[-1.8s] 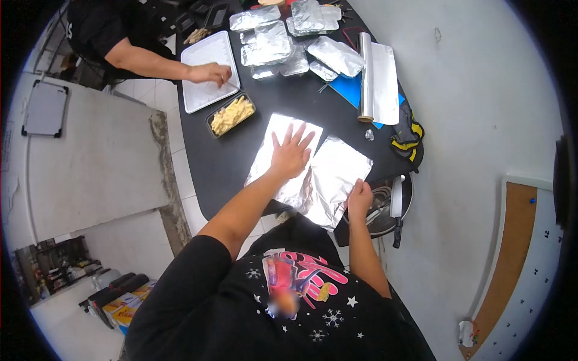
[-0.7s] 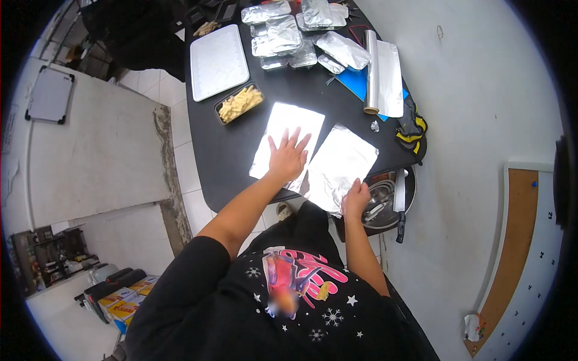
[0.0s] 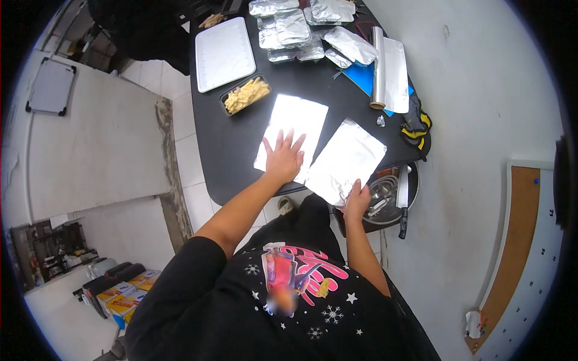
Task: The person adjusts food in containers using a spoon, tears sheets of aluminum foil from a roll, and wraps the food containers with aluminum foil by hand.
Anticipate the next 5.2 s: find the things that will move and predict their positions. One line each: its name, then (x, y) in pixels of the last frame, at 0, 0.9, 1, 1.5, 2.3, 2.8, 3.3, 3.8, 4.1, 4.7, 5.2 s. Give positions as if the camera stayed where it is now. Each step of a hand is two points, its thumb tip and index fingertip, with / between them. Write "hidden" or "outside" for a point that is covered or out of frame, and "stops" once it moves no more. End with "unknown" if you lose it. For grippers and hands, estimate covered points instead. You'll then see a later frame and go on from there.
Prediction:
aluminum foil sheet: (292, 135) (292, 138) (292, 141) (284, 145) (284, 145) (284, 145) (284, 145) (286, 144) (286, 148) (316, 134) (340, 130)
aluminum foil sheet: (347, 162) (396, 165) (398, 152) (399, 103) (398, 110) (395, 102) (394, 95) stops
black container of pasta: (246, 95) (246, 95) (246, 95) (246, 95) (248, 97) (248, 111) stops
left hand: (301, 153)/(302, 136) (287, 179)/(288, 154) (278, 182)/(279, 157) (249, 146)/(239, 117) (241, 117)/(230, 83) (240, 134)/(223, 99) (242, 150)/(225, 129) (269, 180)/(266, 156) (267, 184)/(266, 160) (267, 181)/(263, 158) (237, 188)/(211, 164)
right hand: (356, 181)/(351, 187) (395, 196)/(404, 187) (401, 183)/(410, 175) (412, 117)/(418, 111) (416, 118)/(422, 108) (408, 111)/(413, 100) (407, 123)/(414, 114) (319, 134)/(330, 129) (315, 137)/(327, 135) (354, 114)/(353, 112) (370, 97)/(371, 83)

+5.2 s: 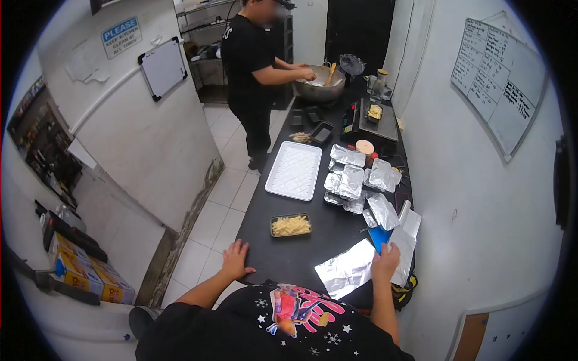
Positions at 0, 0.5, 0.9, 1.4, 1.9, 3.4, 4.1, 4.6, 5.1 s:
aluminum foil sheet: (348, 269) (321, 233) stops
black container of pasta: (291, 226) (291, 226) (291, 226) (291, 226) (291, 226) (294, 245) stops
metal spoon: hidden (296, 154) (296, 154) (296, 154) (283, 154) (301, 245) (302, 240) (311, 241) (315, 241)
left hand: (254, 272)/(246, 244) (248, 274)/(236, 245) (247, 247)/(240, 229) (257, 237)/(248, 222) (260, 239)/(249, 222) (282, 259)/(277, 225) stops
right hand: (379, 254)/(384, 245) (315, 276)/(313, 270) (313, 258)/(312, 252) (284, 157)/(284, 156) (277, 156)/(278, 157) (315, 253)/(313, 250) (315, 249)/(312, 245) (326, 250)/(323, 246) (330, 253)/(327, 248)

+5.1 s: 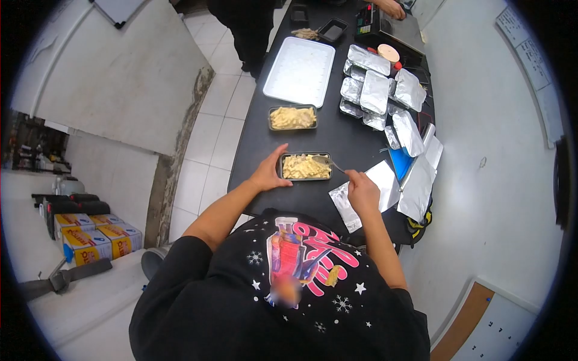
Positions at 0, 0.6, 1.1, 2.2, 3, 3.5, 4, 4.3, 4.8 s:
aluminum foil sheet: (377, 190) (377, 190) (377, 190) (377, 190) (377, 190) (377, 190) (377, 190) (377, 190) (386, 178)
metal spoon: (331, 163) (312, 164) (306, 169) (305, 173) (313, 168) (332, 170) (332, 126) (319, 94) (317, 97)
right hand: (351, 182)/(347, 175) (329, 177)/(326, 170) (326, 180)/(323, 174) (324, 183)/(322, 179) (333, 173)/(331, 172) (350, 179)/(348, 177) (346, 146)/(345, 140) (326, 107)/(327, 106) (395, 167)/(395, 163)

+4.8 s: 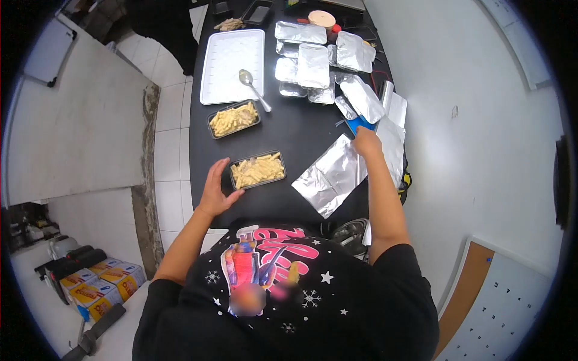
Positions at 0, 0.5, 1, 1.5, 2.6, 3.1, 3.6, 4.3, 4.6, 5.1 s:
aluminum foil sheet: (331, 176) (350, 212) (334, 211) (257, 266) (235, 196) (230, 196) (228, 187) (236, 173) (238, 166) (242, 161)
left hand: (241, 191)/(228, 160) (264, 165)/(263, 151) (238, 140)/(238, 120) (244, 143)/(274, 130) (258, 184)/(254, 162) (261, 185)/(253, 161) (260, 188)/(252, 156) (260, 185)/(252, 154) (253, 185)/(251, 156) (250, 184)/(247, 161)
right hand: (356, 139)/(355, 134) (363, 140)/(360, 138) (363, 157)/(359, 150) (333, 154)/(330, 154) (293, 166)/(297, 164) (285, 170)/(286, 162) (261, 183)/(255, 161) (264, 181)/(255, 155) (272, 178)/(257, 153) (273, 178)/(263, 150)

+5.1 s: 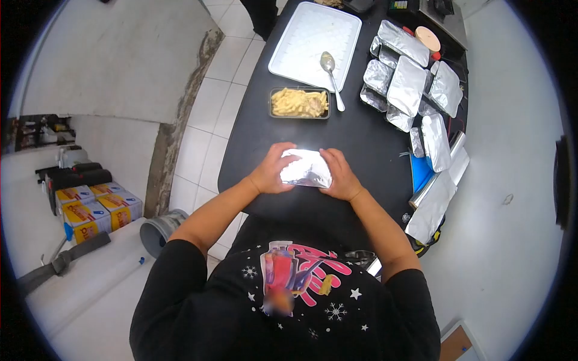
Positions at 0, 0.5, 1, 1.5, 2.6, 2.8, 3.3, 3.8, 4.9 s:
aluminum foil sheet: (305, 169) (317, 165) (363, 161) (423, 131) (421, 101) (396, 114) (400, 147) (441, 91) (416, 80)
black container of pasta: (305, 171) (316, 166) (360, 160) (423, 135) (422, 106) (396, 117) (400, 150) (441, 93) (416, 82)
left hand: (292, 180)/(300, 157) (302, 184)/(294, 139) (341, 203)/(313, 109) (396, 169)/(380, 73) (427, 159)/(405, 79) (377, 167)/(365, 83) (378, 192)/(402, 111) (417, 110)/(437, 48) (375, 71)/(388, 23)
right hand: (318, 183)/(321, 151) (331, 190)/(345, 140) (368, 231)/(435, 119) (509, 186)/(484, 96) (476, 121)/(470, 84) (451, 128)/(444, 95) (432, 155)/(429, 126) (483, 124)/(471, 107) (446, 142)/(442, 135)

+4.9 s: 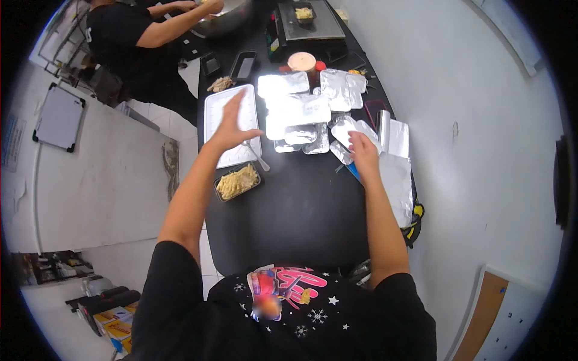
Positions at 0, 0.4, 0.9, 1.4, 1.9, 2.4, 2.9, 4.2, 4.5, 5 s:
black container of pasta: (238, 182) (238, 182) (242, 177) (250, 187) (262, 217) (269, 206) stops
metal spoon: (256, 155) (256, 155) (256, 155) (256, 155) (244, 146) (269, 208) (259, 231) (250, 230) (243, 230) (259, 225)
left hand: (259, 133)/(244, 91) (208, 210)/(200, 197) (228, 209)/(212, 178) (234, 217)/(224, 181) (243, 245)/(227, 211) (261, 237)/(231, 213) (260, 237)/(230, 213) (253, 240)/(229, 209) stops
right hand: (352, 137)/(349, 133) (388, 236)/(393, 209) (393, 227)/(394, 221) (341, 221)/(344, 210) (262, 157)/(262, 151) (297, 215)/(295, 210) (283, 233)/(283, 229) (272, 222)/(271, 220) (266, 222)/(265, 221) (282, 218)/(281, 216)

